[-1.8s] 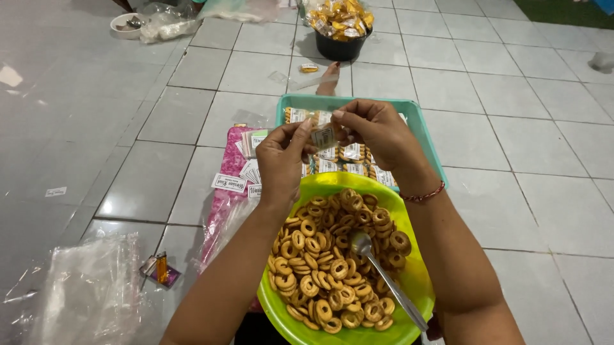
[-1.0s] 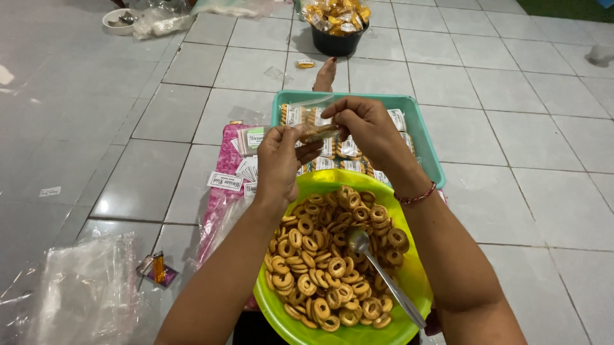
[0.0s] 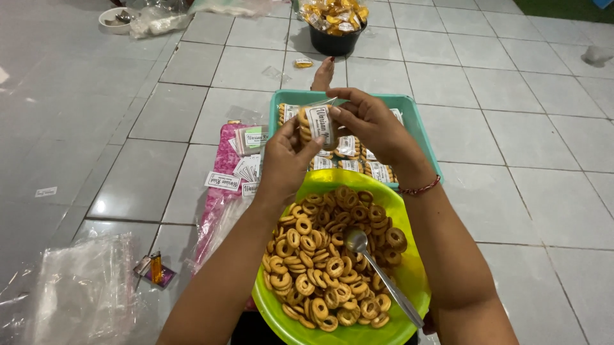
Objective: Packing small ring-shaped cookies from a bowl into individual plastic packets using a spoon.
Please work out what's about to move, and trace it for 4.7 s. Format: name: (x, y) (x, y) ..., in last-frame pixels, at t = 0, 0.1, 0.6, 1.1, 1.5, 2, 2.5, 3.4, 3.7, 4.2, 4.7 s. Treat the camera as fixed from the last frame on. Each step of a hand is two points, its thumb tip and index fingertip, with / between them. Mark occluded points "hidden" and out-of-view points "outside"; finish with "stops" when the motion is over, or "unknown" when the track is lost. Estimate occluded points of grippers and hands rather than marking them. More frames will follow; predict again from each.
labelled packet of ring cookies: (317, 126) (317, 123) (312, 121) (350, 111) (348, 118) (345, 120) (348, 119) (337, 122) stops
small clear plastic bag: hidden hidden hidden hidden hidden hidden hidden hidden (236, 203) (247, 146) (344, 78)
left hand: (322, 139)/(304, 115) (320, 137)/(305, 119) (322, 131)/(305, 122) (345, 182)/(342, 159) (347, 186)/(343, 167) (349, 189)/(343, 166) (352, 189)/(344, 166) (251, 229)/(237, 224) (233, 211)/(231, 205) (254, 171)/(235, 141) (365, 126)/(334, 87)
right hand: (333, 110)/(326, 93) (334, 107)/(326, 96) (326, 126)/(323, 90) (362, 106)/(373, 100) (355, 120)/(360, 116) (352, 132)/(349, 119) (358, 129)/(350, 121) (344, 133)/(345, 117) (345, 133)/(345, 117) (312, 93)/(311, 99) (352, 81)/(347, 76)

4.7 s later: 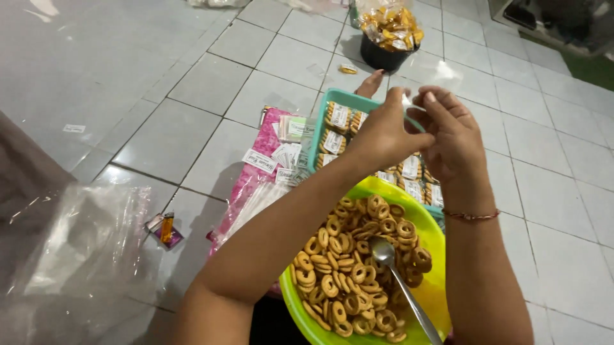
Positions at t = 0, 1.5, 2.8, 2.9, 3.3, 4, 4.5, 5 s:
small clear plastic bag: (422, 91) (417, 113) (330, 264) (335, 261) (348, 264) (353, 260) (349, 255) (350, 266)
metal spoon: (404, 288) (404, 288) (412, 265) (419, 258) (429, 256) (420, 272) (441, 283) (453, 256)
left hand: (431, 142)/(407, 97) (411, 121)/(411, 114) (320, 244)/(330, 246) (323, 247)/(333, 248) (337, 254)/(352, 247) (344, 257)/(353, 243) (339, 254)/(346, 238) (351, 266)/(357, 243)
right hand: (429, 96)/(426, 90) (413, 119)/(416, 107) (431, 294)/(427, 274) (433, 278)/(440, 268) (456, 269)/(452, 255) (448, 269)/(441, 255) (484, 271)/(475, 257) (512, 263)/(515, 247)

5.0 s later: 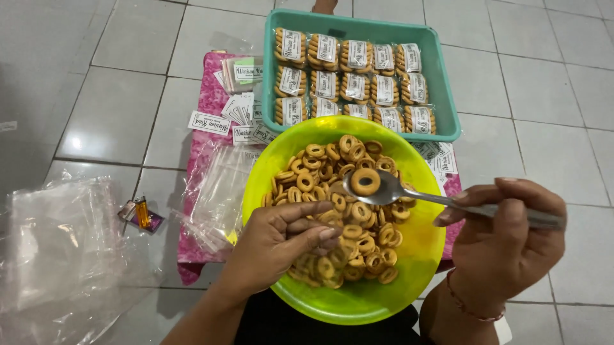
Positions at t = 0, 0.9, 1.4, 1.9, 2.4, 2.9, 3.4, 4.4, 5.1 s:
small clear plastic bag: (324, 235) (329, 232) (327, 220) (327, 221) (327, 222) (327, 221) (325, 222) (328, 234) (334, 233)
metal spoon: (441, 200) (458, 203) (401, 203) (394, 208) (392, 211) (391, 210) (427, 201) (413, 205) (447, 193)
left hand: (324, 236)/(329, 205) (321, 231)/(332, 208) (309, 217)/(323, 200) (309, 216)/(320, 197) (310, 216)/(322, 198) (311, 215)/(320, 198) (311, 222)/(324, 201) (320, 240)/(325, 204) (324, 247)/(327, 211)
right hand: (513, 203)/(517, 184) (578, 225)/(575, 203) (439, 203)/(440, 189) (456, 209)/(446, 196) (428, 199)/(410, 190) (428, 196)/(412, 185) (481, 187)/(480, 174) (494, 200)/(502, 180) (529, 176)/(543, 163)

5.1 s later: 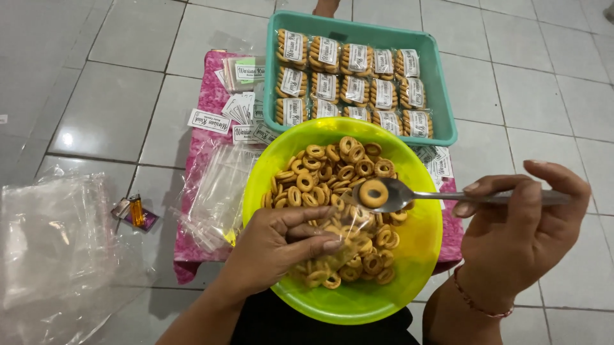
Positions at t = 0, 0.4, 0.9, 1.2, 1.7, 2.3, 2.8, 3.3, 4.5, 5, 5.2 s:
small clear plastic bag: (338, 235) (333, 245) (339, 228) (329, 206) (348, 197) (330, 222) (340, 200) (352, 187) (383, 196) (380, 226) (367, 187)
metal spoon: (451, 196) (426, 207) (404, 230) (432, 223) (404, 232) (398, 235) (403, 234) (409, 225) (418, 225) (433, 216) (441, 212)
left hand: (329, 248)/(331, 213) (328, 245)/(340, 210) (321, 237)/(336, 205) (309, 207)/(322, 194) (337, 241)/(340, 196) (328, 234)/(309, 246) (326, 225)/(338, 215) (338, 228)/(343, 189) (339, 223)/(353, 209) (353, 255)/(357, 233) (332, 232)/(333, 215)
right hand: (529, 181)/(542, 169) (497, 185)/(499, 168) (490, 278)/(494, 239) (519, 284)/(511, 255) (371, 229)/(370, 224) (360, 243)/(360, 217) (371, 227)/(368, 226) (379, 216)/(375, 212) (385, 220)/(384, 209) (414, 211)/(418, 215) (474, 210)/(463, 184)

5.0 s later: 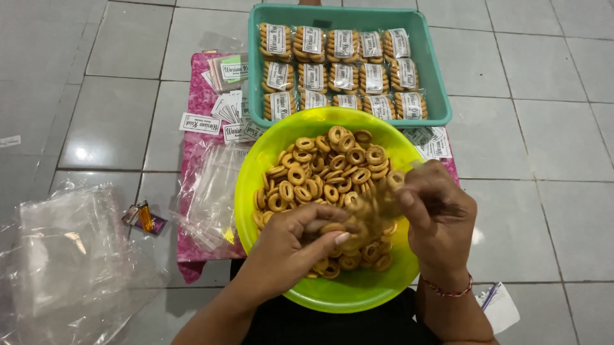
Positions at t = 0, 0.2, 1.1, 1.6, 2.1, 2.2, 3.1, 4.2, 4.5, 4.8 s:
small clear plastic bag: (366, 213) (349, 174) (303, 154) (304, 154) (303, 153) (301, 152) (306, 155) (311, 175) (320, 193) (317, 185)
metal spoon: (419, 198) (425, 193) (383, 194) (386, 200) (417, 210) (412, 216) (383, 208) (395, 223) (401, 228) (408, 227)
left hand: (341, 243)/(346, 221) (318, 222)/(318, 204) (276, 204)/(276, 182) (276, 202)/(279, 183) (275, 204)/(277, 182) (275, 203)/(275, 182) (280, 208)/(281, 185) (297, 223)/(305, 176) (306, 210)/(322, 208) (297, 207)/(302, 191)
right hand: (399, 195)/(404, 198) (458, 189)/(447, 163) (409, 205)/(407, 200) (405, 214)/(402, 212) (461, 206)/(466, 199) (463, 214)/(470, 208) (412, 200)/(412, 189) (441, 204)/(434, 193) (444, 208)/(436, 198) (457, 206)/(448, 193)

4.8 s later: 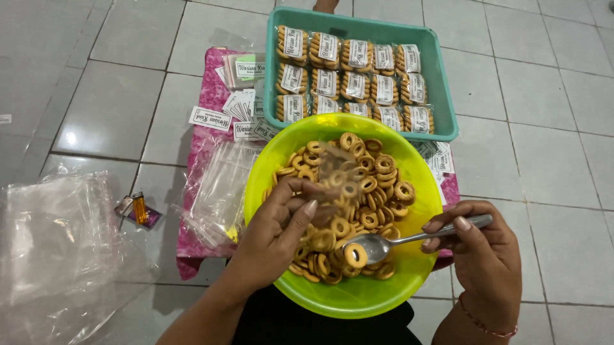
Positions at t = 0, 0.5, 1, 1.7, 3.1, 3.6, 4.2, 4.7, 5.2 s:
small clear plastic bag: (333, 190) (328, 200) (328, 212) (324, 230) (338, 195) (314, 144) (317, 146) (326, 156) (329, 162)
metal spoon: (414, 238) (406, 220) (441, 205) (411, 171) hidden (374, 209) stops
left hand: (313, 210)/(318, 195) (322, 229)/(327, 180) (323, 222)/(336, 203) (327, 228)/(341, 201) (324, 198)/(345, 198) (304, 202)/(310, 173) (302, 204)/(310, 175) (312, 215)/(321, 186) (316, 216)/(327, 195)
right hand: (464, 221)/(456, 208) (458, 207)/(452, 196) (504, 200)/(506, 186) (461, 141)/(456, 125) (340, 231)/(343, 195) (319, 179)/(311, 162) (337, 190)/(325, 169) (332, 185)/(325, 179) (328, 187)/(321, 183)

